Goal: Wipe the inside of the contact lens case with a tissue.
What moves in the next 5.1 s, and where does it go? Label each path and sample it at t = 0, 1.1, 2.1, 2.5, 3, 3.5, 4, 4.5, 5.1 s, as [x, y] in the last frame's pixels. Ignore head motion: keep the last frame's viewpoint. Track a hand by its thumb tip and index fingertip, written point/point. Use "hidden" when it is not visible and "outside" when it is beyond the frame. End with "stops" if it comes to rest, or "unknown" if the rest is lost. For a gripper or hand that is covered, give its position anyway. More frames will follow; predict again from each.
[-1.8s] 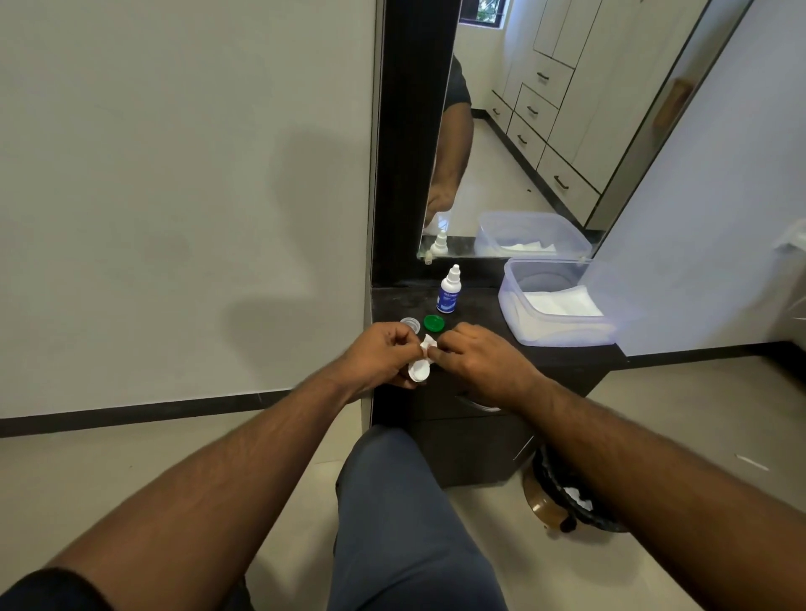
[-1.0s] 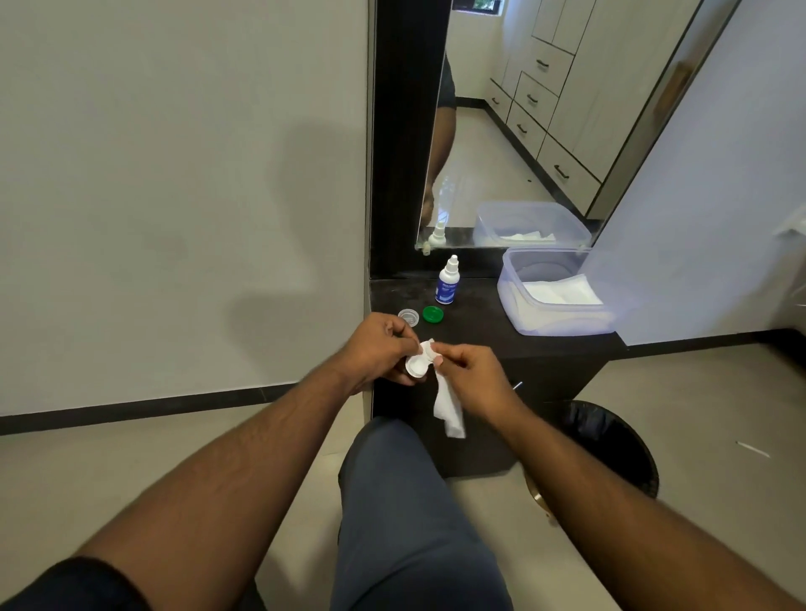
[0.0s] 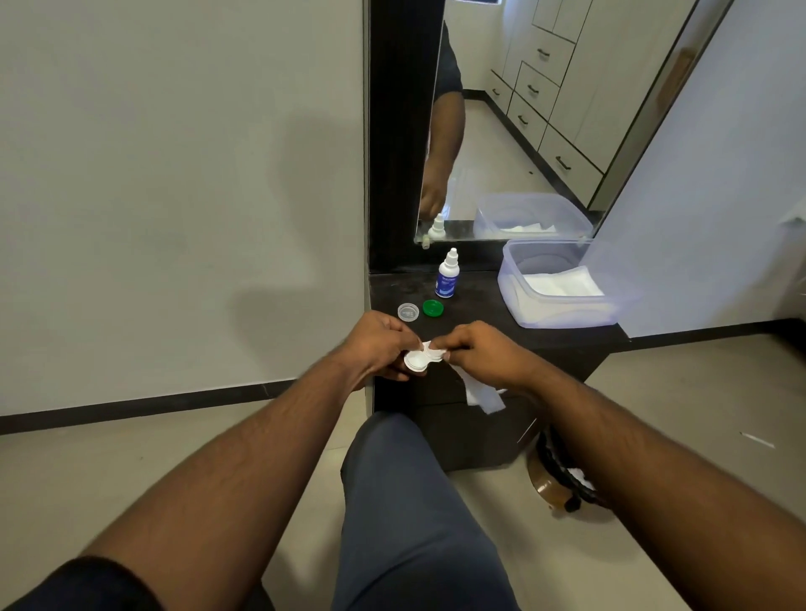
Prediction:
white contact lens case: [424, 357] [423, 351] [417, 333] [411, 333] [407, 352] [418, 350] [419, 341] [402, 348] [404, 342]
white tissue: [479, 389] [459, 355] [434, 359] [434, 355] [451, 371] [438, 379] [425, 381] [481, 292] [423, 365]
left hand: [421, 346]/[422, 347] [420, 334]/[423, 340] [413, 328]/[414, 330] [405, 324]/[407, 325] [408, 340]/[411, 343] [413, 341]/[413, 343] [418, 347]/[424, 346] [392, 339]/[399, 340] [396, 330]/[406, 323]
right hand: [446, 353]/[427, 343] [437, 337]/[422, 322] [427, 320]/[421, 320] [428, 326]/[423, 318] [456, 359]/[430, 342] [437, 351]/[433, 346] [428, 334]/[421, 329] [421, 341]/[413, 324] [409, 341]/[408, 329]

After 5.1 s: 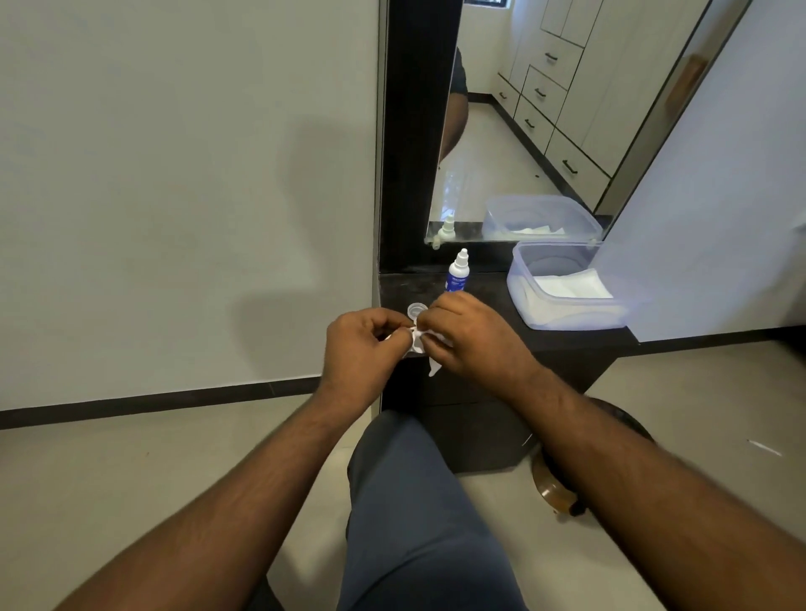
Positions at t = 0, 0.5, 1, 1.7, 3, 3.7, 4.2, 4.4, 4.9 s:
white contact lens case: [416, 340] [413, 340] [416, 334] [414, 340] [412, 313] [408, 321] [417, 352] [418, 358] [419, 397]
white tissue: [433, 364] [430, 371] [429, 383] [441, 391] [413, 381] [423, 362] [439, 398] [430, 392] [475, 391]
left hand: [407, 328]/[417, 322] [403, 338]/[410, 340] [405, 335]/[409, 336] [402, 343]/[408, 344] [412, 329]/[416, 331] [418, 337]/[423, 337] [404, 347]/[411, 366] [402, 348]/[409, 369] [413, 375]/[413, 387]
right hand: [420, 339]/[419, 328] [428, 322]/[427, 319] [428, 330]/[429, 319] [427, 344]/[421, 337] [417, 339]/[415, 333] [434, 333]/[433, 323] [438, 346]/[432, 335] [437, 337]/[434, 324] [420, 367]/[410, 371]

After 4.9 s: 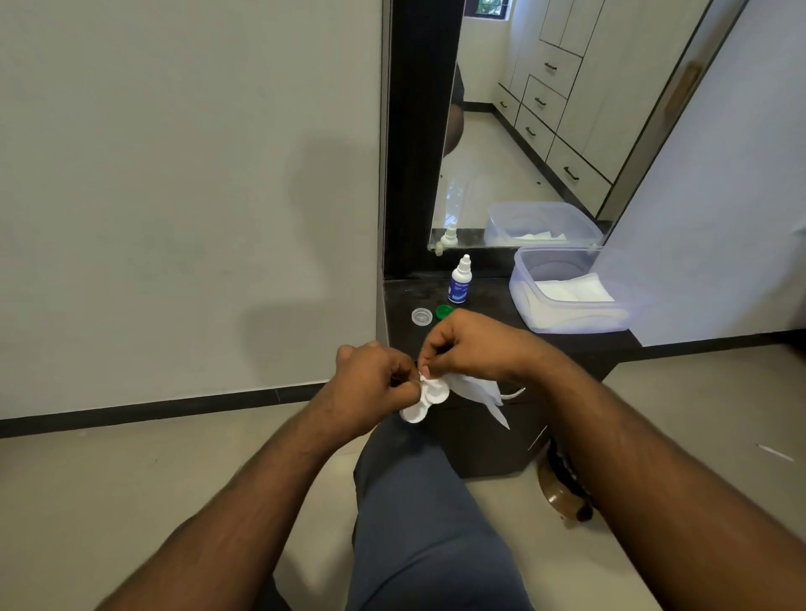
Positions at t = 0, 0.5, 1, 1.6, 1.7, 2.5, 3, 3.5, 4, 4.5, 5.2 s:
white contact lens case: [424, 398] [424, 388] [408, 355] [408, 357] [407, 356] [398, 351] [391, 358] [390, 363] stops
white tissue: [479, 392] [465, 396] [421, 391] [419, 404] [418, 419] [413, 394] [418, 417] [412, 400] [426, 414] [418, 434] [422, 432]
left hand: [419, 377]/[419, 389] [415, 370]/[417, 376] [393, 346]/[399, 346] [396, 349]/[410, 358] [395, 355]/[407, 361] [392, 357]/[399, 362] [385, 369]/[393, 373] [392, 378]/[397, 382] [391, 379]/[398, 382] [385, 376]/[391, 378] [387, 376]/[390, 378]
right hand: [425, 369]/[416, 373] [430, 369]/[420, 373] [435, 351]/[426, 353] [419, 382]/[413, 379] [417, 387]/[409, 386] [420, 371]/[418, 356] [416, 373]/[413, 364] [410, 377]/[408, 362] [418, 368]/[414, 361] [412, 381]/[411, 378] [415, 380]/[413, 373]

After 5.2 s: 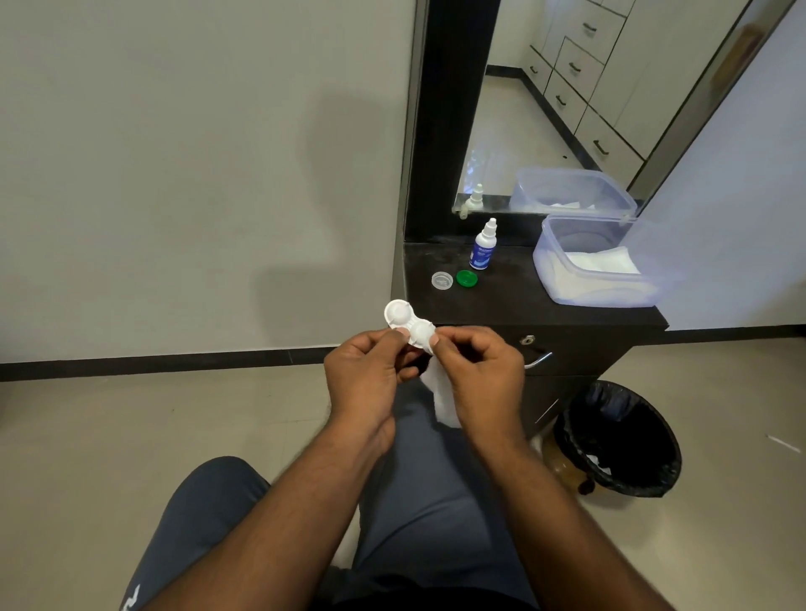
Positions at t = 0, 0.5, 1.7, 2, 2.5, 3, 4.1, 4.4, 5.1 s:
white contact lens case: [411, 324] [411, 324] [424, 359] [426, 360] [426, 360] [417, 349] [422, 354] [420, 360] [424, 349]
white tissue: [441, 391] [418, 350] [430, 400] [451, 401] [437, 394] [441, 397] [446, 403] [432, 398] [464, 352]
left hand: [407, 333]/[411, 335] [415, 342]/[417, 347] [410, 353]/[418, 364] [408, 355]/[417, 364] [412, 350]/[416, 363] [400, 344]/[410, 352] [416, 357]/[420, 358] [414, 364]/[415, 364] [412, 350]/[414, 353]
right hand: [435, 339]/[434, 332] [425, 344]/[421, 333] [423, 368]/[418, 364] [439, 365]/[431, 362] [431, 372]/[420, 358] [440, 366]/[433, 356] [432, 365]/[428, 351] [426, 374]/[433, 376] [463, 320]/[456, 319]

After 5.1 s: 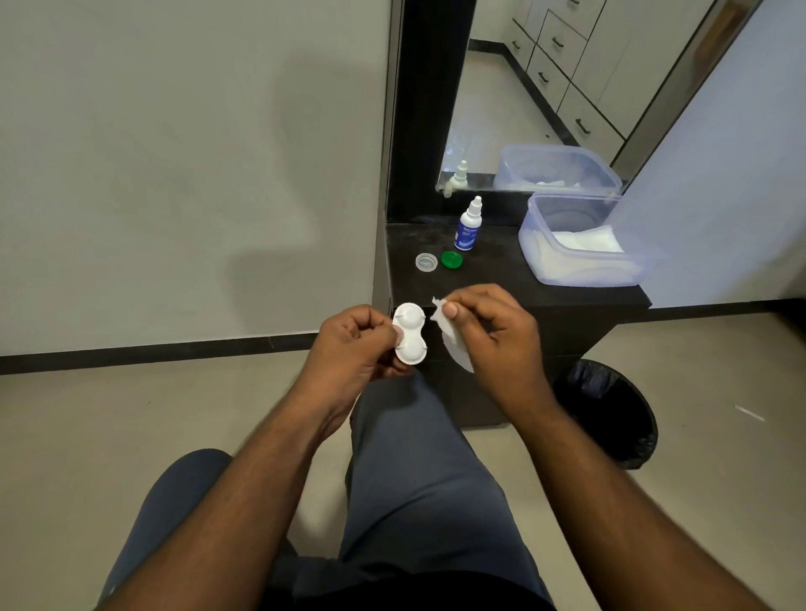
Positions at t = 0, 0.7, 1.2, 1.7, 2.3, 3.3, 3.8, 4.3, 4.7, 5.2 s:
white contact lens case: [409, 334] [416, 355] [411, 360] [413, 365] [413, 364] [409, 352] [419, 357] [417, 360] [419, 364] [426, 374]
white tissue: [451, 335] [432, 374] [442, 407] [439, 397] [432, 389] [415, 368] [421, 394] [433, 357] [439, 373] [440, 387]
left hand: [396, 335]/[399, 337] [402, 349]/[411, 354] [400, 354]/[408, 362] [401, 357]/[410, 365] [408, 349]/[413, 361] [406, 358]/[403, 363] [410, 361]/[409, 364] [407, 362]/[407, 364] [408, 363]/[410, 368] [417, 368]/[419, 372]
right hand: [449, 302]/[442, 301] [431, 351]/[427, 340] [422, 360]/[421, 359] [420, 353]/[420, 352] [415, 344]/[414, 338] [419, 352]/[415, 332] [429, 343]/[426, 328] [430, 347]/[423, 335] [431, 350]/[427, 343] [424, 350]/[419, 338]

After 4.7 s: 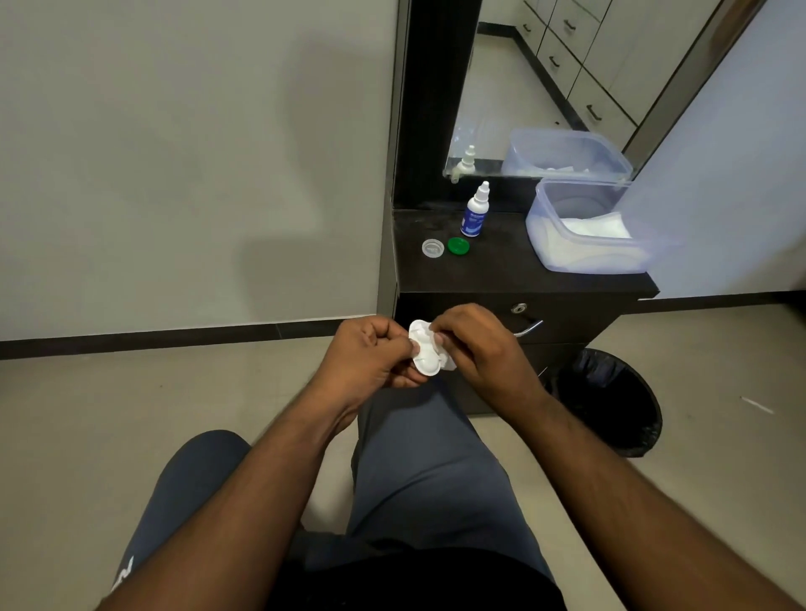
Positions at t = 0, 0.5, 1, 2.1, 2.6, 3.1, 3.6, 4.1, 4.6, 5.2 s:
white contact lens case: [424, 348] [431, 357] [430, 359] [424, 339] [417, 330] [421, 344] [418, 344] [420, 337] [415, 339] [418, 291]
white tissue: [445, 357] [445, 370] [441, 367] [440, 355] [430, 364] [438, 368] [434, 344] [441, 334] [430, 346] [448, 359]
left hand: [413, 347]/[416, 351] [423, 352]/[424, 355] [422, 350]/[422, 355] [413, 335]/[415, 339] [407, 332]/[409, 334] [416, 338]/[417, 343] [405, 335]/[410, 338] [409, 326]/[415, 332] [405, 325]/[412, 330] [401, 287]/[406, 287]
right hand: [436, 335]/[433, 328] [430, 334]/[425, 323] [428, 334]/[423, 329] [440, 309]/[432, 310] [433, 313]/[427, 314] [415, 311]/[411, 311] [418, 306]/[409, 300] [439, 301]/[429, 297] [415, 299]/[410, 294] [439, 318]/[438, 309]

